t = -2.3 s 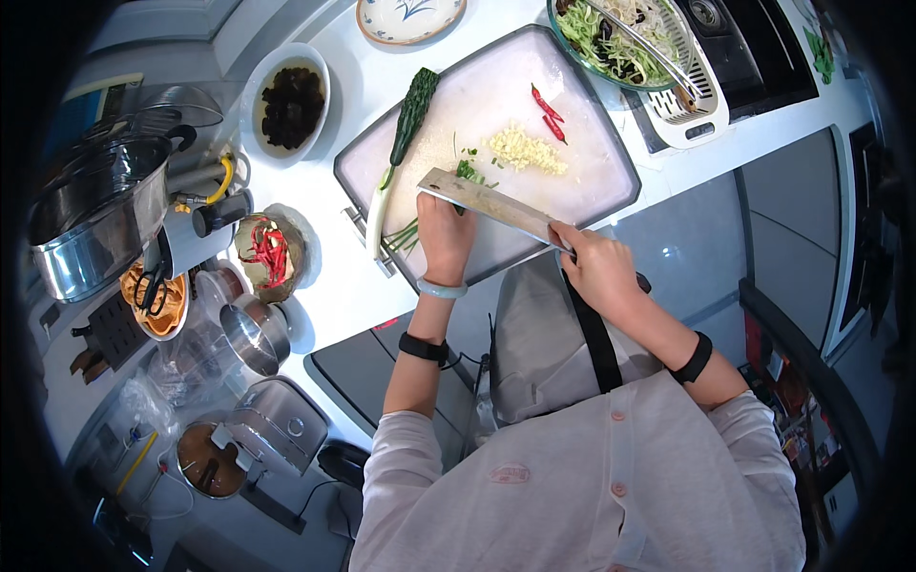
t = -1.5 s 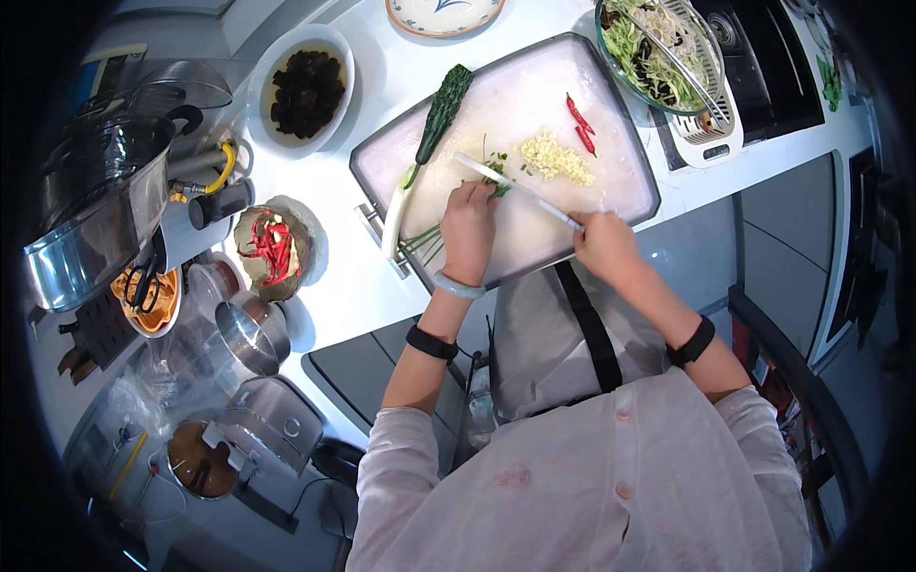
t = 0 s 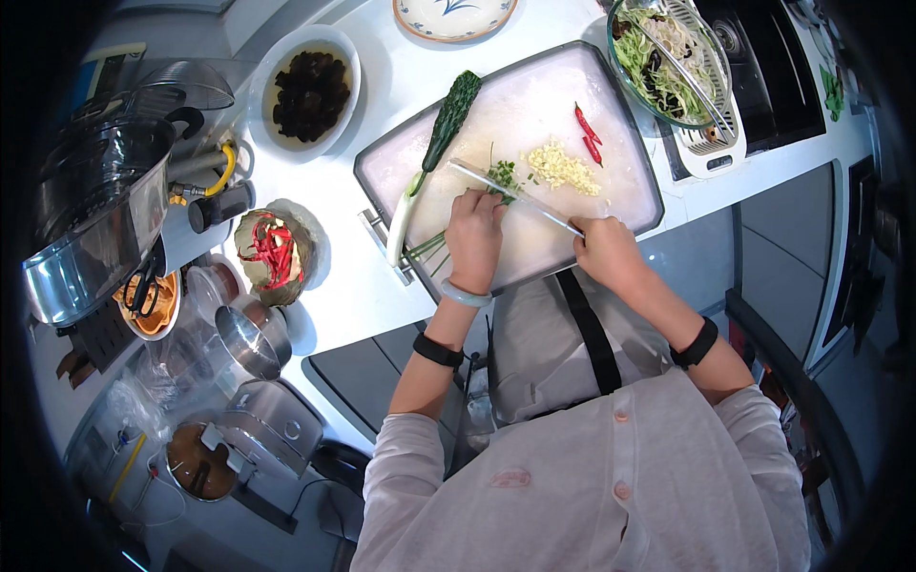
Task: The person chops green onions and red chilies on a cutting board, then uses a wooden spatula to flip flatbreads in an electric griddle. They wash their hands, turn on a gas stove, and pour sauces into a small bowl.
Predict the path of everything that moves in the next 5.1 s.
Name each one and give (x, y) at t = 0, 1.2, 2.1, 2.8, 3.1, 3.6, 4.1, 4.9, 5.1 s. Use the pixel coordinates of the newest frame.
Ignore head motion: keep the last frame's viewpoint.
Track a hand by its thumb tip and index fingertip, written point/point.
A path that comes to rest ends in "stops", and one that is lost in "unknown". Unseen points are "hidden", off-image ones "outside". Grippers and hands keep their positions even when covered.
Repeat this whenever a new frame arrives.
steel cleaver: (512, 194) (521, 220) (501, 210) (503, 200) (518, 233) (500, 202) (510, 226) (499, 201) (516, 211)
bunch of thin green onions: (452, 229) (449, 235) (447, 240) (457, 240) (452, 246) (452, 245) (446, 248) (445, 242) (446, 239)
left hand: (497, 210)/(495, 199) (492, 221)/(493, 210) (488, 218)/(489, 208) (492, 225)/(493, 212) (479, 227)/(482, 218) (494, 233)/(494, 220) (483, 226)/(484, 223) (489, 229)/(487, 226) (487, 224)/(482, 218)
right hand: (581, 239)/(579, 233) (593, 269)/(592, 263) (574, 249)/(571, 243) (570, 243)/(568, 240) (593, 272)/(594, 266) (564, 244)/(563, 239) (579, 267)/(579, 263) (563, 245)/(557, 239) (579, 257)/(570, 246)

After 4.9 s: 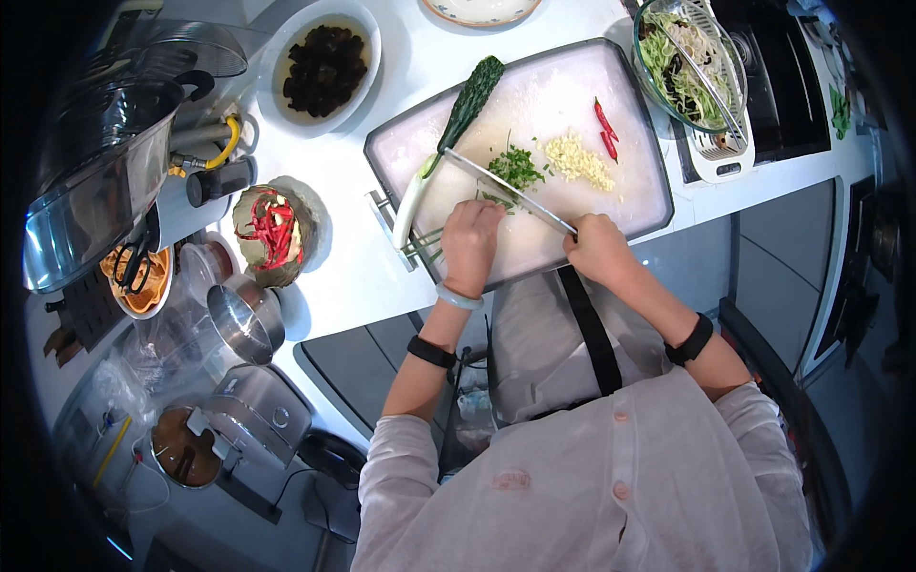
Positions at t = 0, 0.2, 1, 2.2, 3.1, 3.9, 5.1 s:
steel cleaver: (511, 190) (528, 201) (498, 211) (524, 232) (513, 232) (496, 215) (513, 239)
left hand: (499, 217)/(497, 214) (498, 213)/(493, 206) (496, 225)/(492, 214) (481, 224)/(486, 218) (476, 225)/(476, 216) (488, 233)/(490, 219) (469, 234)/(468, 221)
right hand: (573, 239)/(567, 232) (588, 252)/(580, 240) (573, 248)/(571, 245) (593, 276)/(594, 272) (589, 274)/(590, 273) (570, 249)/(571, 247) (586, 275)/(587, 266)

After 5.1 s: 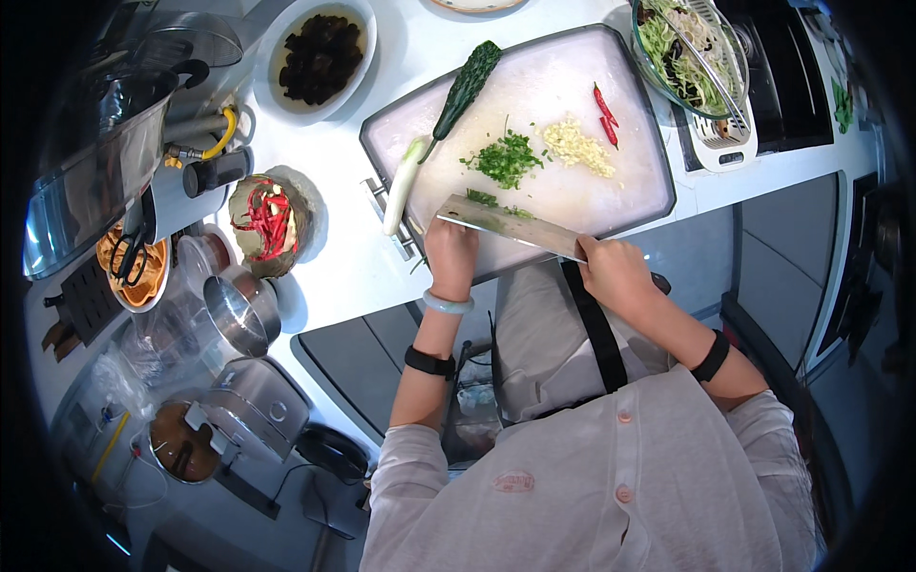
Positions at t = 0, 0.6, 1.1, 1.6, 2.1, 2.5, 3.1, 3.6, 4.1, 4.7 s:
steel cleaver: (511, 227) (489, 203) (494, 210) (515, 231) (491, 207) (489, 220) (487, 224) (499, 214) (483, 214) (481, 216)
right hand: (587, 264)/(587, 254) (566, 238)/(567, 233) (567, 244)/(564, 239) (590, 266)/(590, 259) (565, 246)/(567, 241) (566, 254)/(567, 252) (564, 260)/(565, 260) (574, 256)/(575, 252) (559, 246)/(562, 244) (558, 245)/(555, 241)

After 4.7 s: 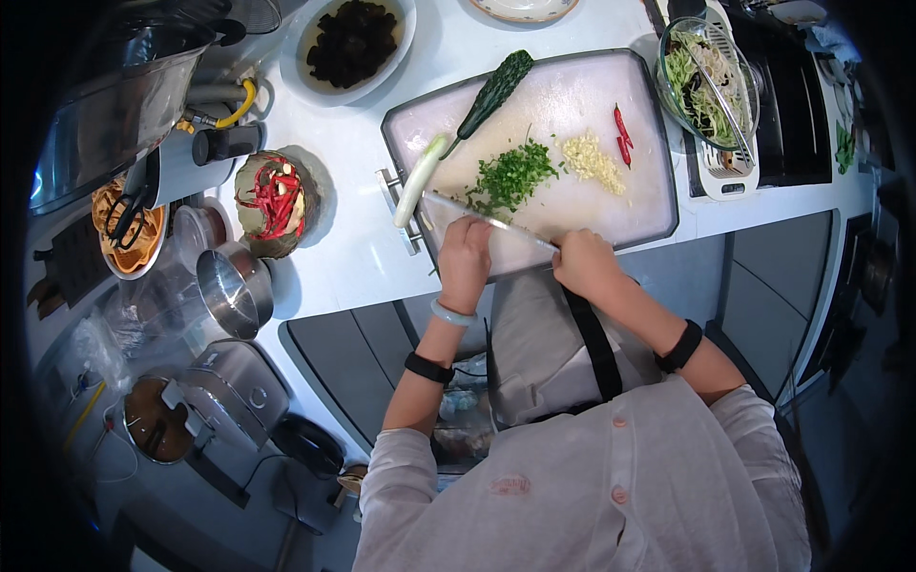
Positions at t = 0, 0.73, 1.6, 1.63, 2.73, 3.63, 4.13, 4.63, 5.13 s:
steel cleaver: (491, 219) (492, 212) (501, 244) (508, 244) (494, 236) (507, 241) (490, 214) (515, 237) (499, 240)
left hand: (478, 235)/(484, 224) (481, 241)/(484, 232) (473, 243)/(474, 236) (473, 242)/(474, 235) (476, 250)/(479, 242) (471, 230)/(465, 230) (473, 232)/(475, 233) (471, 231)/(470, 225) (467, 236)/(466, 229)
right hand: (563, 255)/(560, 251) (560, 257)/(563, 255) (575, 279)/(578, 277) (577, 281)/(580, 279) (567, 274)/(568, 273) (578, 276)/(577, 272) (561, 255)/(561, 256) (581, 273)/(582, 272) (572, 275)/(573, 273)

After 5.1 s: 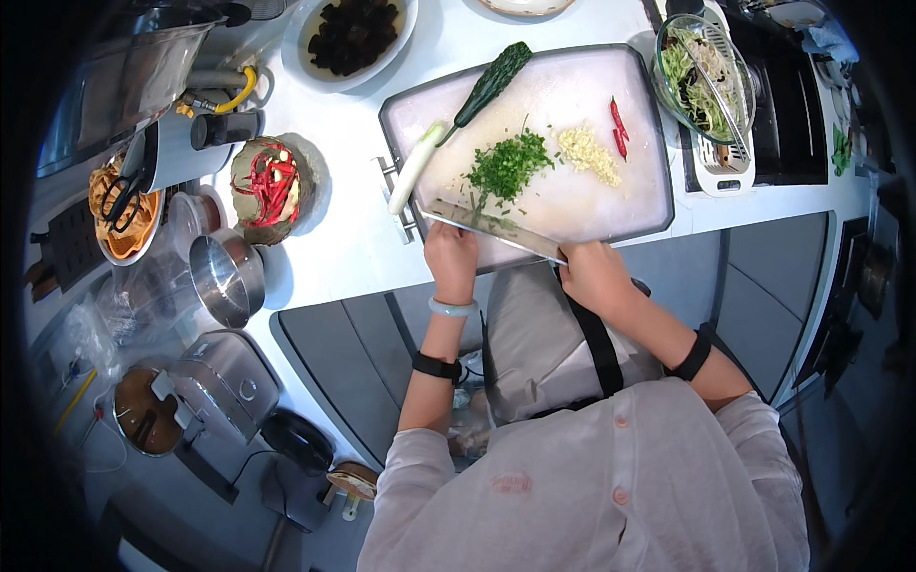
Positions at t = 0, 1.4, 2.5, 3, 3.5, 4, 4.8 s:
steel cleaver: (494, 230) (483, 200) (533, 211) (569, 203) (675, 156) (671, 142) (607, 200)
bunch of thin green onions: (465, 222) (516, 160) stops
red chili: (617, 117) (617, 117) (617, 117) (617, 117) (608, 122) (601, 108) (505, 184)
red chili: (620, 143) (620, 143) (620, 143) (620, 143) (620, 143) (620, 143) (518, 193)
left hand: (462, 226)/(461, 220) (470, 220)/(468, 217) (506, 198)/(512, 195) (491, 134)/(498, 120) (597, 142)/(611, 140) (597, 122)/(603, 115) (517, 181)/(509, 176)
right hand: (567, 266)/(568, 265) (556, 242)/(557, 243) (595, 214)/(589, 187) (637, 237)/(635, 230) (698, 226)/(694, 208) (700, 221)/(695, 203) (673, 235)/(666, 226)

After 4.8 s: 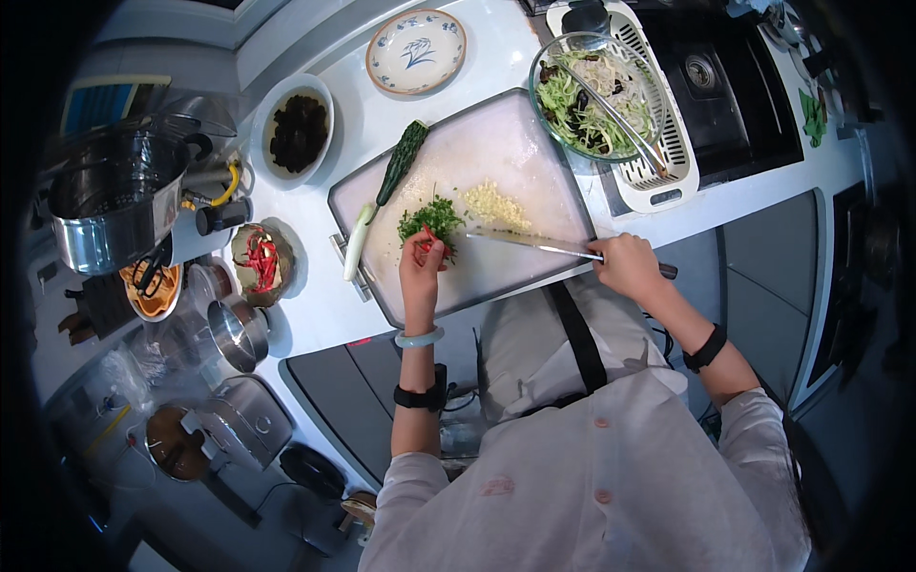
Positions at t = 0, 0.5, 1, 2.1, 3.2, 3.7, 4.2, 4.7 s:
red chili: (426, 246) (482, 244) (463, 252) (486, 249) stops
red chili: (438, 252) (488, 240) (490, 247) stops
left hand: (438, 241)/(433, 237) (493, 254)/(481, 246) (475, 250)/(462, 249) (481, 242)/(474, 240) (492, 249)/(492, 246) stops
right hand: (601, 263)/(595, 255) (604, 259)/(596, 247) (598, 268)/(590, 256) (597, 267)/(589, 255) (589, 270)/(588, 266) (601, 289)/(599, 282) (590, 281)/(589, 276) (588, 277)/(585, 274)

